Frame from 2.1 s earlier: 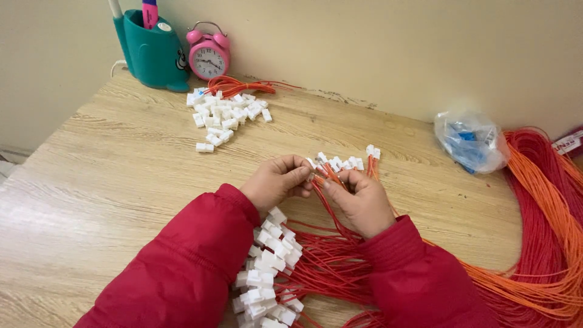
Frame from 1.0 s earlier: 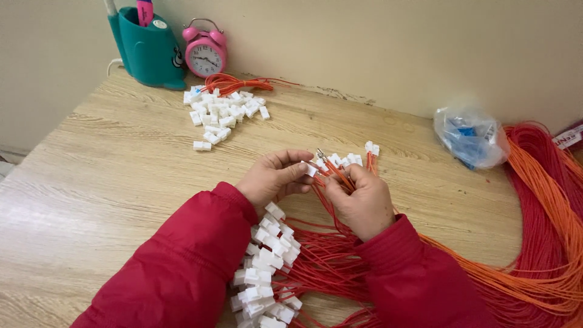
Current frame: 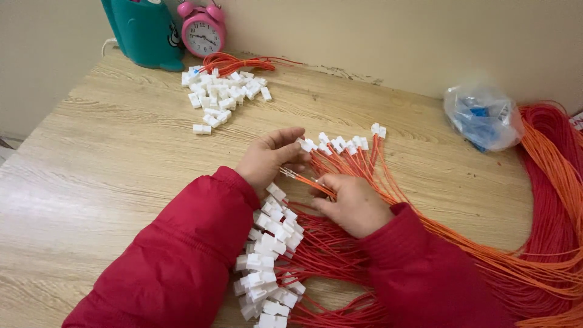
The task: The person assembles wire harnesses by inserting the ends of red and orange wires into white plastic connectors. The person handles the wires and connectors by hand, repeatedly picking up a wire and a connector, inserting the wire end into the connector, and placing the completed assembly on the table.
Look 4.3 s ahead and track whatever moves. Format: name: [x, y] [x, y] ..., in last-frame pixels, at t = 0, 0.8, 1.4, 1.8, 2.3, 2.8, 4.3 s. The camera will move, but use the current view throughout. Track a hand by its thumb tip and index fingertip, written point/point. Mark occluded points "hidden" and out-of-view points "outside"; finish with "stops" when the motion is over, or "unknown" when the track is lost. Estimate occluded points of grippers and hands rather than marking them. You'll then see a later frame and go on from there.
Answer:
bunch of orange wires with metal terminals: [314, 185] [335, 163] [330, 157] [327, 157] [335, 160] stops
white connector on red wire: hidden [300, 164] [305, 163] [304, 166] [304, 166] [308, 151] [312, 157]
left hand: [300, 146]/[302, 133] [298, 139]/[310, 146] [311, 146]/[313, 145] [311, 150]/[311, 153] [310, 149]/[311, 153] [306, 150]/[314, 140] [308, 154]/[313, 150]
right hand: [314, 203]/[313, 190] [332, 183]/[331, 168] [333, 160]/[329, 166] [324, 161]/[324, 164] [319, 166]/[325, 160] [334, 163]/[336, 168] [333, 167]/[335, 172]

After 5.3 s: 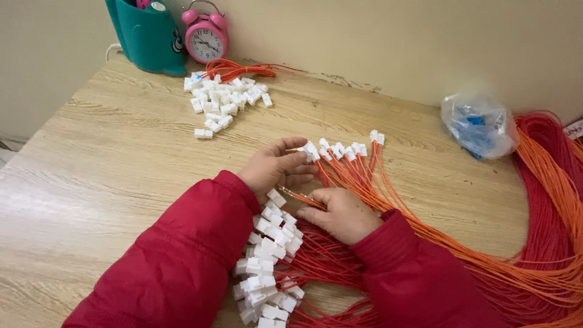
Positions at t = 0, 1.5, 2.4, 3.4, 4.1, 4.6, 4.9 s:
bunch of orange wires with metal terminals: [307, 200] [332, 161] [341, 176] [335, 174] [337, 172] stops
white connector on red wire: [276, 198] [304, 171] [303, 165] stops
left hand: [306, 156]/[306, 144] [311, 156]/[312, 158] [303, 148]/[302, 154] [305, 151]/[304, 157] [306, 150]/[304, 155] stops
right hand: [303, 213]/[305, 211] [331, 164]/[325, 169] [331, 179]/[333, 182] [326, 180]/[329, 184] [327, 179]/[327, 180] [332, 173]/[331, 179] [330, 179]/[331, 181]

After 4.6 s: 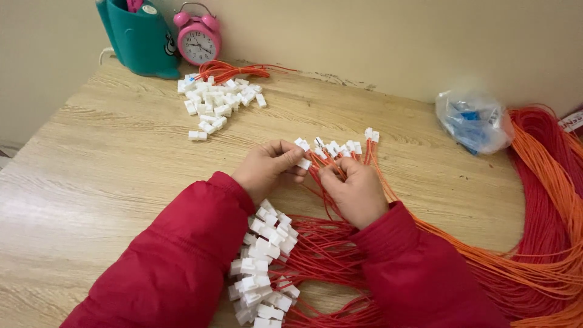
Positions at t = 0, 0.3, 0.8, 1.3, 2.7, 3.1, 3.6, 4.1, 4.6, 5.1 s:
bunch of orange wires with metal terminals: [333, 166] [332, 167] [333, 165] [333, 166] [335, 167] [335, 167] [333, 168] [327, 169] [311, 191] [306, 199]
left hand: [303, 152]/[303, 153] [299, 157]/[302, 151] [298, 154]/[305, 152] [299, 155]/[307, 153] [298, 156]/[304, 154] [297, 156]/[305, 154] [301, 157]/[306, 154] stops
right hand: [326, 171]/[325, 178] [324, 177]/[326, 180] [328, 172]/[329, 178] [326, 175]/[326, 179] [325, 175]/[329, 177] [329, 173]/[330, 178] [323, 177]/[327, 180] [318, 177]/[322, 180] [307, 204]/[307, 198] [307, 218]/[310, 207]

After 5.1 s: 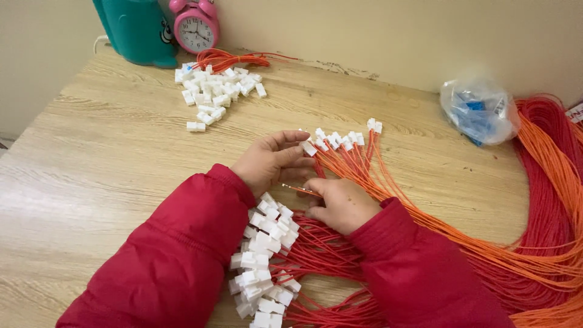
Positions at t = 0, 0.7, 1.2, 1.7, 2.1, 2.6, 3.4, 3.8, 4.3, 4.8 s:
bunch of orange wires with metal terminals: [306, 191] [338, 168] [322, 161] [319, 163] [322, 157] [325, 157] [317, 164] [321, 158] stops
white connector on red wire: hidden [289, 157] [289, 164] [289, 171] [288, 176] stops
left hand: [303, 151]/[307, 139] [298, 141]/[303, 150] [298, 149]/[302, 149] [302, 151]/[305, 152] [294, 142]/[304, 138] [294, 139]/[302, 137] [290, 141]/[296, 133] [294, 145]/[300, 132] [297, 148]/[302, 135] [301, 154]/[305, 142]
right hand: [308, 210]/[310, 199] [335, 180]/[329, 172] [336, 161]/[330, 161] [325, 160]/[320, 164] [329, 161]/[329, 163] [332, 160]/[333, 166] [322, 168]/[322, 173] [330, 165]/[329, 169] [327, 166]/[327, 167] [325, 166]/[324, 167]

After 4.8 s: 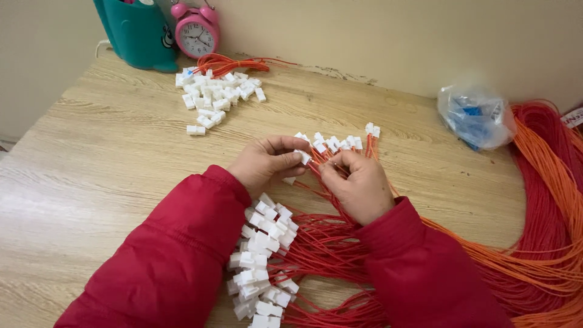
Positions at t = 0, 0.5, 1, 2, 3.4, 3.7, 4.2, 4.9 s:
bunch of orange wires with metal terminals: [322, 166] [327, 152] [321, 172] [344, 187] [327, 178] [340, 174] stops
white connector on red wire: [303, 157] [301, 154] [305, 146] [339, 130] hidden hidden hidden hidden
white connector on red wire: [289, 179] [289, 179] [306, 159] [330, 150] [330, 150] [330, 150] [330, 150] hidden
pair of white connectors on red wires: hidden hidden hidden hidden [280, 159] [296, 147] [282, 165] [297, 138]
white connector on red wire: hidden hidden hidden hidden [310, 219] [307, 199] [304, 184] [300, 165]
left hand: [301, 157]/[305, 145] [299, 158]/[301, 146] [295, 151]/[295, 134] [307, 194]/[304, 191] [303, 240]/[284, 236] [311, 212]/[295, 205] [322, 217]/[304, 214] [309, 138]/[300, 137]
right hand: [324, 170]/[324, 171] [328, 150]/[322, 149] [324, 190]/[322, 180] [335, 204]/[337, 195] [329, 183]/[330, 169] [336, 177]/[339, 174] [336, 179]/[338, 179] [339, 185]/[337, 183]

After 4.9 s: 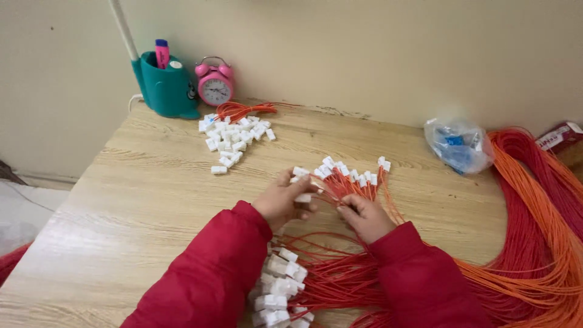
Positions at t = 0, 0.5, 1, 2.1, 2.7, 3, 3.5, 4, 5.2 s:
bunch of orange wires with metal terminals: [339, 202] [328, 178] [328, 193] [330, 190] [330, 194] stops
pair of white connectors on red wires: [300, 175] [298, 175] [307, 185] [308, 187] [309, 190] [313, 194] stops
white connector on red wire: [303, 198] [298, 195] [297, 197] [289, 187] [289, 189] [291, 192] stops
left hand: [309, 176]/[302, 172] [303, 179]/[310, 174] [299, 174]/[309, 174] [304, 189]/[306, 180] [304, 192]/[306, 183] [309, 197]/[309, 188] stops
right hand: [339, 212]/[338, 210] [335, 183]/[329, 176] [324, 196]/[326, 192] [338, 191]/[336, 190] [338, 193]/[340, 195] [335, 194]/[338, 198] [335, 196]/[338, 201] [333, 196]/[335, 198] [337, 199]/[342, 205]

